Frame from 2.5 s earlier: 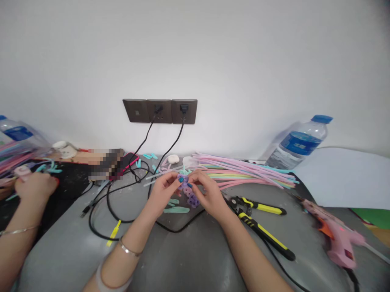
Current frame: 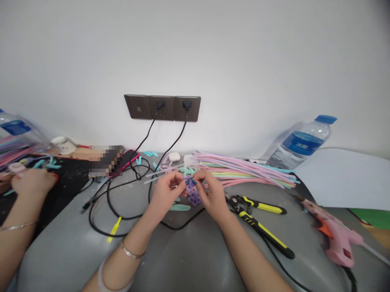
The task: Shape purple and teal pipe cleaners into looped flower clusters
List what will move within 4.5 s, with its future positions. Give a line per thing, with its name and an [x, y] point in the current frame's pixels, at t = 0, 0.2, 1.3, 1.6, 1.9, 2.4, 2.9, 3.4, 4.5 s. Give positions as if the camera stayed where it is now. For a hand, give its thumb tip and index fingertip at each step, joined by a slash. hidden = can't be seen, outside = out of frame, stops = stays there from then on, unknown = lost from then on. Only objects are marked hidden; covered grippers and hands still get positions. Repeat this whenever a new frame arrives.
purple pipe cleaner flower: [190, 184] [190, 185] [186, 178] [188, 178] [190, 180] [190, 182] [187, 179] [187, 177] [193, 181]
left hand: [191, 182]/[185, 184] [191, 182]/[186, 184] [186, 176]/[180, 180] [187, 177]/[183, 181] [189, 178]/[185, 182] [190, 179]/[185, 182] [186, 176]/[183, 179] [183, 174]/[183, 175] [186, 183]/[190, 184]

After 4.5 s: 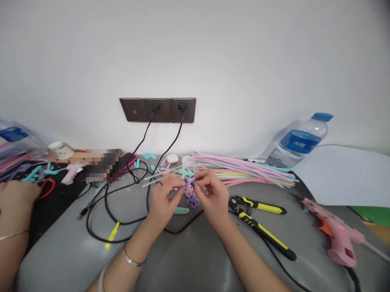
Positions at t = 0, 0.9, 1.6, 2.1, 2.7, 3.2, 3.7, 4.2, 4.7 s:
purple pipe cleaner flower: [190, 184] [191, 189] [189, 185] [189, 188] [188, 192] [186, 195] [188, 196] [182, 180] [184, 183]
left hand: [183, 187]/[187, 187] [177, 186]/[181, 185] [187, 187]/[184, 180] [189, 191]/[188, 185] [189, 193]/[190, 189] [193, 192]/[188, 192] [192, 194]/[188, 194] [185, 182]/[182, 178] [186, 181]/[184, 180]
right hand: [195, 183]/[198, 189] [200, 183]/[198, 189] [197, 181]/[196, 185] [195, 183]/[194, 187] [193, 185]/[189, 189] [191, 186]/[189, 189] [190, 186]/[189, 189] [192, 179]/[190, 181] [187, 183]/[188, 186]

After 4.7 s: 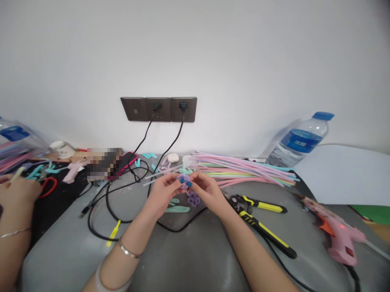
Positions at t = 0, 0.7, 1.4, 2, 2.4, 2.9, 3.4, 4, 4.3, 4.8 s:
right hand: [188, 182]/[189, 184] [191, 179]/[193, 183] [190, 177]/[192, 183] [192, 179]/[190, 180] [194, 175]/[193, 177] [190, 179]/[192, 177] [193, 181]/[191, 184] [187, 184]/[187, 190] [191, 182]/[187, 186] [192, 183]/[189, 185]

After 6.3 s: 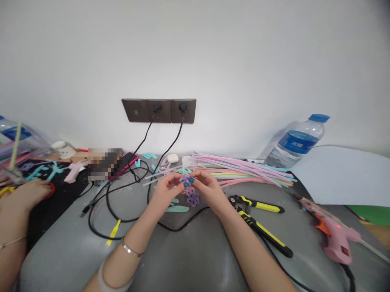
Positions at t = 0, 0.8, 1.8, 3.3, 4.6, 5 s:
purple pipe cleaner flower: [186, 180] [187, 185] stops
left hand: [188, 183]/[187, 180] [188, 187]/[185, 183] [191, 185]/[189, 189] stops

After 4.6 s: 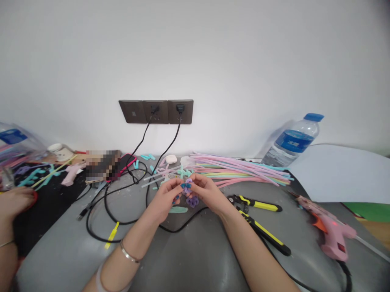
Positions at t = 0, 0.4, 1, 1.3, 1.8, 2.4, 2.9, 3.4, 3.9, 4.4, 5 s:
left hand: [189, 185]/[186, 189] [189, 183]/[186, 189] [182, 181]/[177, 179] [182, 180]/[178, 178] [182, 186]/[181, 176] [183, 184]/[182, 188] [181, 179]/[180, 183] [183, 182]/[184, 182] [182, 181]/[184, 181] [181, 177]/[183, 181] [184, 183]/[184, 180]

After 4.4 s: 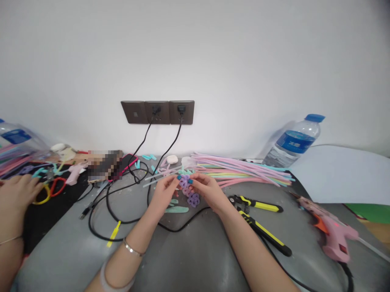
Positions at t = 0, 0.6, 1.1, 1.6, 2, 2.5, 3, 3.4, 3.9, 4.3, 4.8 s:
left hand: [182, 177]/[184, 181] [185, 182]/[185, 180] [184, 180]/[182, 184] [183, 176]/[185, 179] [186, 183]/[185, 180] [186, 185]/[185, 184] [186, 184]/[184, 183] [190, 188]/[189, 184] [190, 185]/[187, 185] [187, 182]/[184, 184] [186, 179]/[186, 183]

